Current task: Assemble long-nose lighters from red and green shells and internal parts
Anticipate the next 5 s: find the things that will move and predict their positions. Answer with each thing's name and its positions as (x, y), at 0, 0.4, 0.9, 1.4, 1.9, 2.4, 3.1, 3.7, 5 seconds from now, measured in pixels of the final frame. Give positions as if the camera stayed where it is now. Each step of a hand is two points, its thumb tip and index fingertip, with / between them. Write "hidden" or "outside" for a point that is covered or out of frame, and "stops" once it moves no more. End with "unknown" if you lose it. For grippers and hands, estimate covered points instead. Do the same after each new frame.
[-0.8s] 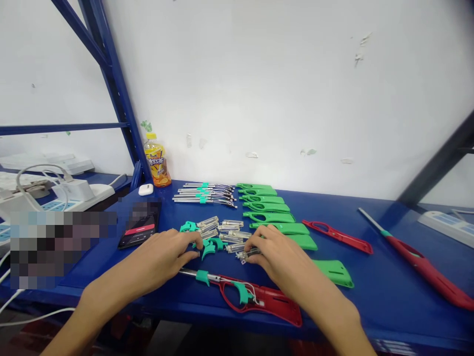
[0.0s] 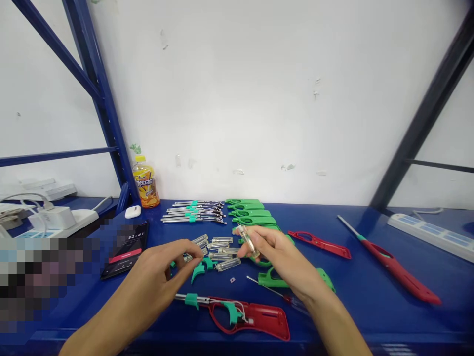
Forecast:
clear plastic fuel tank: (248, 241) (246, 255) (233, 261) (227, 261) (221, 261) (218, 263) (208, 262) (211, 263) (200, 271)
left hand: (199, 255)/(202, 262) (201, 252)/(212, 257) (203, 247)/(204, 248) (210, 254)/(206, 262) (208, 251)/(203, 262) (212, 256)/(202, 270) (192, 266)/(182, 304) (205, 252)/(207, 261) (206, 249)/(201, 252)
right hand: (245, 231)/(235, 241) (236, 250)/(231, 247) (226, 264)/(223, 260) (225, 263)/(220, 264) (225, 262)/(217, 264) (222, 259)/(218, 270) (221, 263)/(207, 267) (220, 263)/(218, 280) (215, 274)/(202, 280)

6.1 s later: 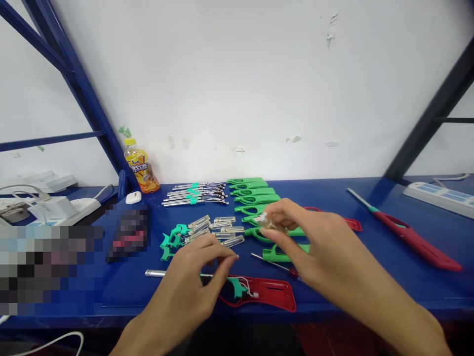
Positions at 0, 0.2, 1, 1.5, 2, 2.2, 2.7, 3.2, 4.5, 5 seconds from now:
clear plastic fuel tank: (264, 221) (272, 224) (252, 268) (245, 270) (241, 268) (237, 265) (237, 266) (238, 267) (234, 266) (236, 273)
red lighter shell with metal nozzle and teal trigger: (250, 292) (250, 292) (246, 290) (240, 286) (238, 282) (235, 275) (234, 278) (235, 278) (235, 285) (232, 290)
left hand: (230, 253)/(237, 264) (233, 270)/(244, 274) (205, 278)/(215, 280) (202, 276)/(212, 280) (202, 274)/(215, 275) (200, 271)/(214, 271) (198, 271)/(212, 272) (198, 270)/(213, 273) (201, 273)/(216, 274) (220, 271)/(236, 260)
right hand: (266, 228)/(264, 226) (268, 238)/(270, 245) (250, 272)/(257, 282) (248, 269)/(252, 282) (254, 265)/(252, 276) (253, 255)/(244, 265) (251, 256)/(243, 265) (249, 259)/(244, 270) (248, 265)/(236, 274) (240, 268)/(237, 283)

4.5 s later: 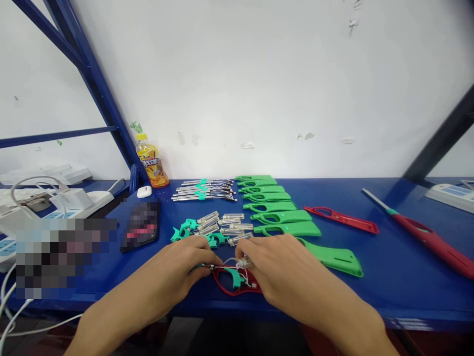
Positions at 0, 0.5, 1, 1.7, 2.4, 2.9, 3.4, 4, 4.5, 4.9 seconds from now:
clear plastic fuel tank: (244, 262) (247, 269) (262, 257) (250, 260) (250, 259) (243, 258) (258, 253) (256, 253) (264, 266) (263, 265)
left hand: (210, 267)/(225, 269) (230, 266)/(247, 257) (233, 261)/(244, 264) (233, 260)/(241, 267) (232, 259)/(239, 267) (230, 256)/(237, 269) (230, 251)/(235, 256) (214, 249)/(224, 249) (203, 263)/(209, 273) (205, 263)/(211, 275)
right hand: (258, 262)/(246, 270) (250, 264)/(248, 279) (262, 265)/(255, 270) (250, 266)/(256, 277) (254, 263)/(257, 279) (254, 265)/(248, 274) (258, 255)/(259, 263) (257, 258)/(256, 262) (264, 272)/(257, 268) (270, 270)/(264, 273)

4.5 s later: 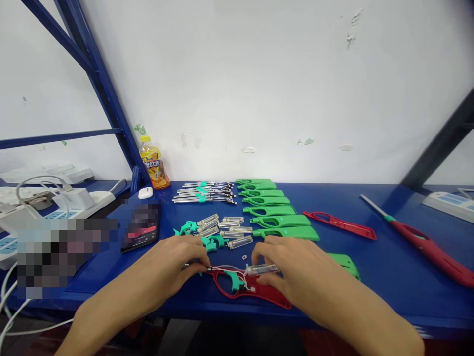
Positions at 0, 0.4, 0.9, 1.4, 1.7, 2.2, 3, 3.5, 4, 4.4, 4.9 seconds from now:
clear plastic fuel tank: (263, 269) (262, 268) (261, 268) (265, 280) (266, 281) (266, 287) (263, 290) (260, 291) (260, 291) (258, 285) (258, 273)
red lighter shell with metal nozzle and teal trigger: (247, 285) (247, 285) (248, 284) (247, 287) (248, 288) (248, 294) (248, 294) (249, 295) (249, 296) (248, 289) (252, 279)
left hand: (203, 264)/(208, 274) (205, 264)/(210, 277) (224, 270)/(231, 259) (223, 268)/(224, 278) (224, 271)/(227, 281) (225, 274)/(226, 277) (225, 274)/(231, 285) (225, 275)/(233, 289) (226, 274)/(240, 289) (211, 270)/(233, 281) (230, 290)/(255, 276)
right hand: (263, 275)/(256, 271) (269, 273)/(263, 276) (270, 272)/(265, 276) (276, 283)/(269, 289) (281, 283)/(270, 289) (281, 290)/(272, 303) (290, 294)/(281, 309) (276, 290)/(278, 306) (274, 293)/(279, 307) (270, 286)/(276, 303) (264, 270)/(261, 285)

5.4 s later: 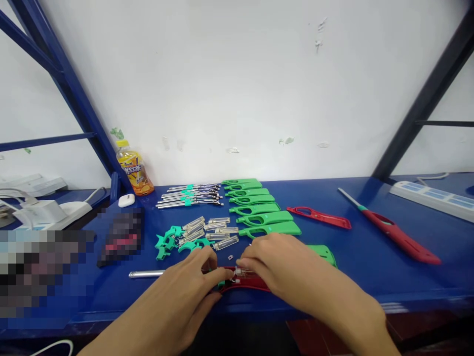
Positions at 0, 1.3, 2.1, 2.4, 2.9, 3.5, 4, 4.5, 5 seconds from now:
clear plastic fuel tank: (244, 272) (256, 273) (256, 273) (256, 273) (256, 273) hidden hidden hidden hidden
red lighter cover shell: (321, 218) (321, 218) (319, 215) (329, 215) (289, 228) (248, 269) (243, 274) stops
left hand: (214, 289)/(237, 282) (218, 286)/(243, 276) (215, 294)/(240, 278) (215, 292)/(237, 283) (198, 255)/(217, 230) (203, 264)/(216, 260) (199, 271)/(211, 272) (199, 272)/(209, 276) (198, 270)/(207, 278)
right hand: (246, 260)/(250, 273) (308, 260)/(295, 244) (330, 221)/(319, 213) (337, 217)/(333, 222) (291, 233)/(280, 228) (256, 282)/(243, 263) (257, 285)/(245, 267) (254, 288)/(244, 272) (253, 287)/(242, 271)

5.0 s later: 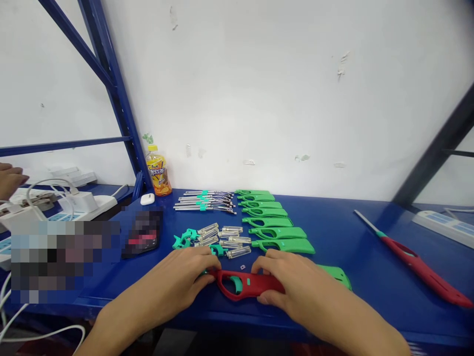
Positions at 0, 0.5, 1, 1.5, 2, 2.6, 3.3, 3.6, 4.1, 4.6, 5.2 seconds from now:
red lighter shell with metal nozzle and teal trigger: (245, 291) (244, 289) (246, 292) (246, 291) (245, 290) (245, 292) (244, 293) (243, 279) (253, 264) (252, 267) (253, 262)
red lighter cover shell: (254, 283) (253, 282) (255, 285) (254, 285) (253, 285) (252, 286) (252, 288) (255, 277) (264, 263) (262, 262) (266, 258)
left hand: (213, 274)/(220, 283) (210, 273)/(220, 279) (211, 274)/(221, 280) (212, 273)/(221, 279) (210, 275)/(220, 282) (209, 275)/(215, 289) (204, 278)/(211, 287) (202, 270)/(210, 268) (200, 253)/(211, 244) (207, 257)/(217, 258) (211, 252)/(223, 245)
right hand: (264, 298)/(254, 281) (263, 297)/(253, 281) (268, 303)/(258, 288) (267, 301)/(260, 289) (266, 303)/(256, 288) (267, 305)/(267, 300) (267, 297)/(258, 291) (261, 295)/(262, 286) (270, 269)/(266, 272) (264, 263)/(255, 250) (264, 261)/(252, 245)

